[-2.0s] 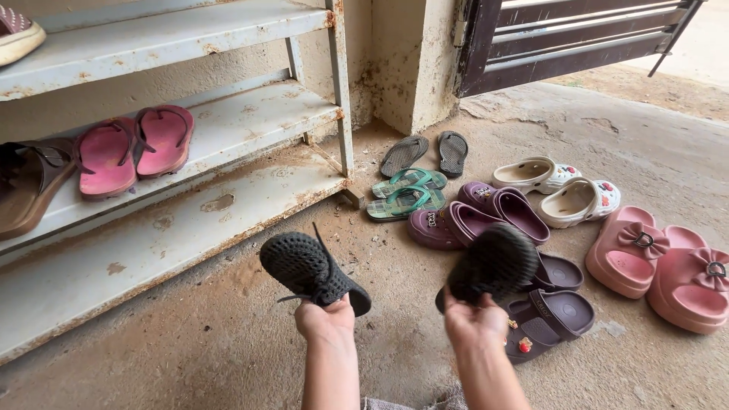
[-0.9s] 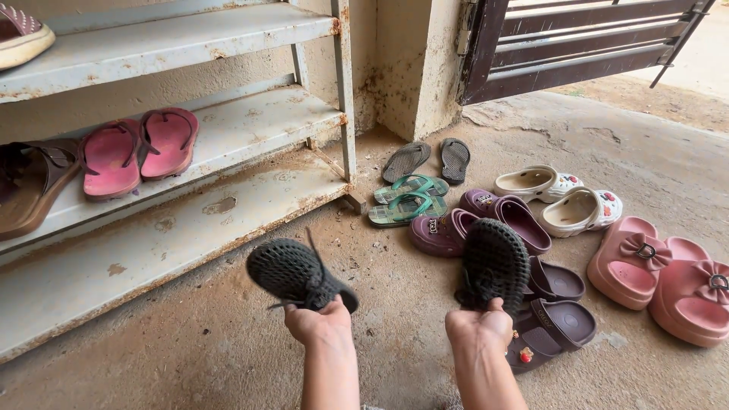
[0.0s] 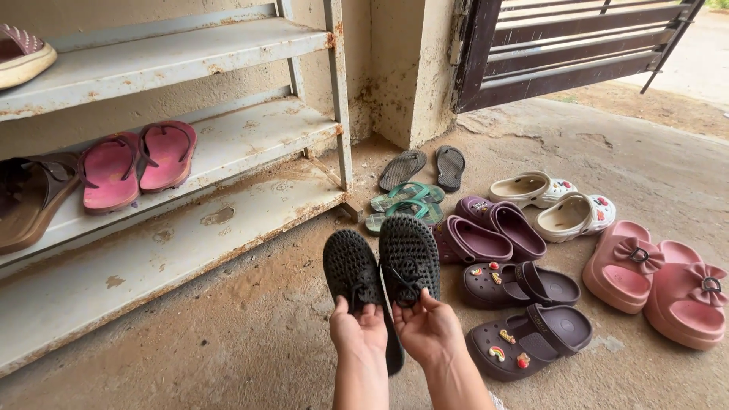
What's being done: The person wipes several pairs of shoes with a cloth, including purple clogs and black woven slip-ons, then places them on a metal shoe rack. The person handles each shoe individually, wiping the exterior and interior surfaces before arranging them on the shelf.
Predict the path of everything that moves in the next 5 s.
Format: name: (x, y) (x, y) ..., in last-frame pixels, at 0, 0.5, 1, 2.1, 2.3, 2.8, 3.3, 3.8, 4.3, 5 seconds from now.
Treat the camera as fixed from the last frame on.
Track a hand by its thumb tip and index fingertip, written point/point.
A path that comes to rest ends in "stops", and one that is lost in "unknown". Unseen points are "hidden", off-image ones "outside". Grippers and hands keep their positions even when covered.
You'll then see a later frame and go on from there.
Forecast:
black woven slip-on shoe: (357, 285) (366, 304) (376, 322) (376, 329) (375, 325) (365, 314) (317, 244) (257, 157) (111, 3) outside
black woven slip-on shoe: (409, 262) (414, 305) (419, 325) (417, 329) (417, 328) (410, 319) (381, 252) (341, 158) (248, 1) outside
left hand: (338, 303)/(353, 292) (336, 316)/(366, 329) (370, 334)/(357, 335) (377, 379)/(359, 383) (376, 373)/(360, 376) (361, 353)/(354, 350) (310, 290)/(305, 289) (260, 223)/(254, 217) (129, 105)/(127, 110) outside
right hand: (428, 292)/(416, 287) (419, 329)/(414, 322) (417, 355)/(420, 344) (403, 386)/(447, 379) (418, 380)/(444, 372) (420, 359)/(431, 361) (400, 297)/(407, 294) (365, 215)/(375, 213) (305, 89)/(325, 99) outside

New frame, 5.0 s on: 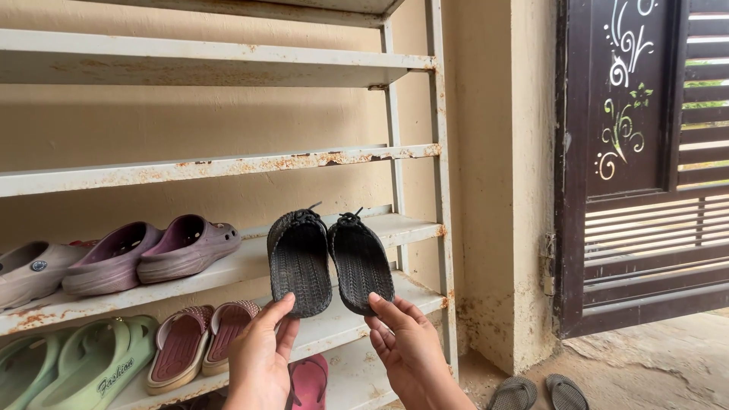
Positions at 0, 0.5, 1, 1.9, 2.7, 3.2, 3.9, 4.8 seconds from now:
black woven slip-on shoe: (300, 262) (276, 249) (243, 257) (249, 243) (249, 231) (260, 223) (260, 223) hidden
black woven slip-on shoe: (361, 265) (334, 246) (301, 247) (291, 230) (286, 224) (301, 217) (301, 217) hidden
left hand: (289, 300)/(283, 299) (264, 281)/(257, 284) (235, 287)/(231, 293) (289, 305)/(286, 280) (274, 285)/(266, 251) (261, 294)/(265, 251) outside/(373, 365) outside
right hand: (376, 298)/(386, 299) (351, 273)/(361, 277) (323, 267)/(332, 277) (310, 292)/(308, 258) (306, 276)/(297, 246) (313, 305)/(302, 249) outside/(412, 338) outside

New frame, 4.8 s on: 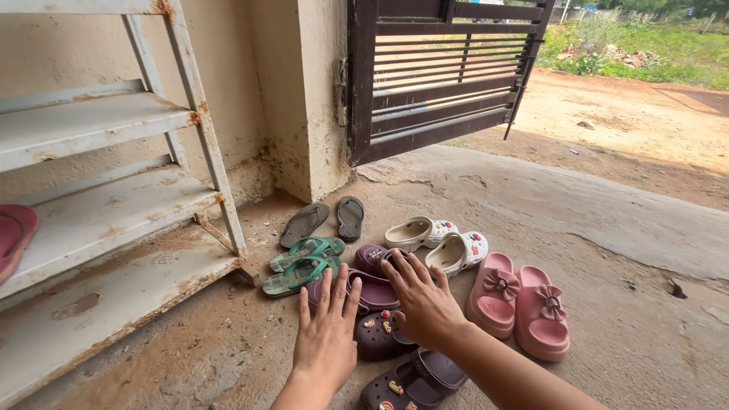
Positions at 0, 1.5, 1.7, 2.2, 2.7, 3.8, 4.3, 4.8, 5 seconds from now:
dark purple clog with rainbow charm: (412, 384) (412, 399) (369, 405) outside outside (263, 400) outside outside outside
dark purple clog with charms: (386, 334) (405, 337) (385, 351) (314, 384) outside stops
left hand: (346, 342)/(354, 278) outside/(394, 392) (341, 405)/(341, 394) outside/(252, 404) outside (244, 386)/(263, 384) outside/(240, 405) outside/(234, 404) outside/(201, 400)
right hand: (396, 317)/(385, 257) (422, 370)/(403, 367) (391, 369)/(371, 360) (314, 401)/(298, 369) outside/(280, 407) outside outside/(343, 392) outside outside

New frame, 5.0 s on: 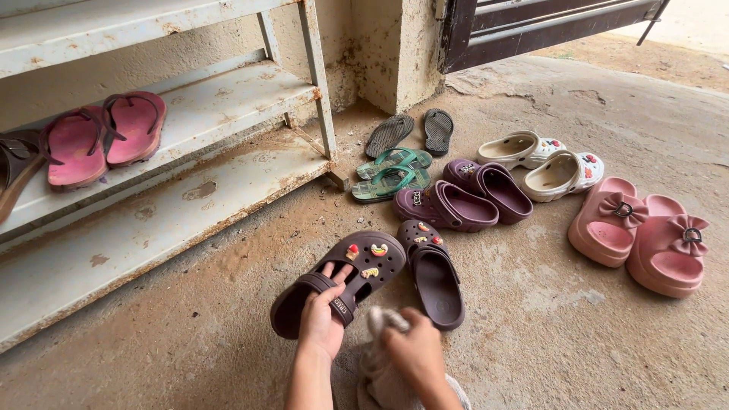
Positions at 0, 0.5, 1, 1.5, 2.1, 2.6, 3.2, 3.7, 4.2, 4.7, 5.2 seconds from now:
dark purple clog with rainbow charm: (338, 282) (338, 286) (346, 298) (342, 307) (349, 303) (356, 291) (353, 258) (345, 248) (317, 267) (316, 259) (353, 256)
light grey cloth: (382, 353) (387, 318) (388, 332) (399, 331) (391, 333) (399, 332) (381, 340) (378, 315) (383, 347) (386, 351) (385, 301)
left hand: (339, 284)/(333, 261) (373, 296)/(375, 285) (379, 300)/(380, 293) (350, 300)/(361, 295) (358, 288)/(369, 279) (341, 276)/(351, 275) (329, 274)/(342, 267) (332, 251)/(350, 256) (289, 262)/(310, 263) (282, 261)/(301, 248) (345, 261)/(357, 250)
right hand: (391, 327)/(401, 312) (382, 300)/(385, 269) (408, 314)/(406, 276) (417, 322)/(417, 285) (391, 315)/(385, 278) (418, 294)/(419, 260) (359, 320)/(387, 282) (362, 314)/(377, 286) (399, 298)/(409, 288) (388, 331)/(403, 301) (387, 342)/(390, 295)

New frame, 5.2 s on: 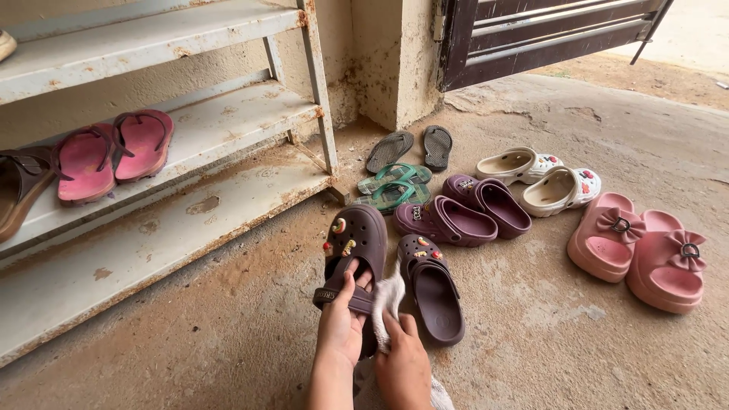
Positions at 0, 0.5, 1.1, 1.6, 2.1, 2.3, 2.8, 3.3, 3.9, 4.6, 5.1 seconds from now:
dark purple clog with rainbow charm: (353, 268) (350, 257) (349, 263) (344, 255) (385, 246) (393, 268) (340, 281) (328, 254) (385, 257) (329, 257) (329, 257)
light grey cloth: (386, 313) (374, 283) (384, 309) (381, 300) (395, 362) (383, 372) (384, 344) (372, 334) (393, 382) (354, 346) (352, 329)
left hand: (346, 273)/(358, 262) (343, 272)/(363, 269) (351, 262)/(361, 252) (334, 261)/(349, 247) (354, 250)/(388, 257) (371, 264)/(347, 257) (322, 291)/(314, 279) (322, 284)/(309, 275) (361, 290)/(349, 265) (320, 288)/(305, 268) (312, 293)/(306, 276)
right hand: (389, 354)/(390, 306) (377, 338)/(372, 285) (387, 351)/(384, 310) (376, 334)/(378, 299) (396, 309)/(414, 297) (404, 305)/(413, 306) (390, 304)/(395, 285) (367, 316)/(359, 312) (373, 302)/(378, 278) (362, 321)/(357, 307) (344, 348)/(346, 328)

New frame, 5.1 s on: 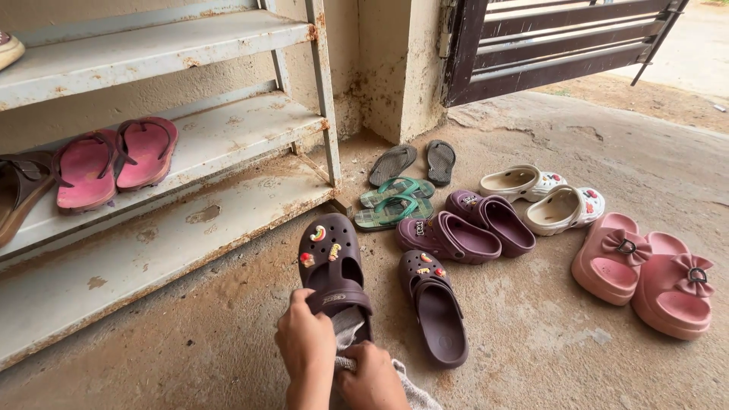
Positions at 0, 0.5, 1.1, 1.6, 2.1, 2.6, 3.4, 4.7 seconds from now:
dark purple clog with rainbow charm: (334, 277) (322, 279) (322, 286) (308, 288) (305, 293) (318, 290) (279, 292) (307, 273)
light grey cloth: (353, 353) (358, 333) (380, 360) (379, 358) (347, 382) (388, 385) (383, 386) (325, 343)
left hand: (314, 313)/(309, 296) (318, 312)/(300, 297) (317, 321)/(297, 300) (322, 316)/(289, 312) (312, 310)/(282, 315) (339, 318)/(307, 319) (297, 309)/(265, 313) (294, 321)/(276, 296)
right hand: (345, 374)/(347, 351) (361, 360)/(353, 335) (343, 366)/(333, 347) (342, 345)/(343, 313) (342, 356)/(337, 344) (327, 349)/(322, 325) (326, 367)/(320, 367) (332, 346)/(323, 309)

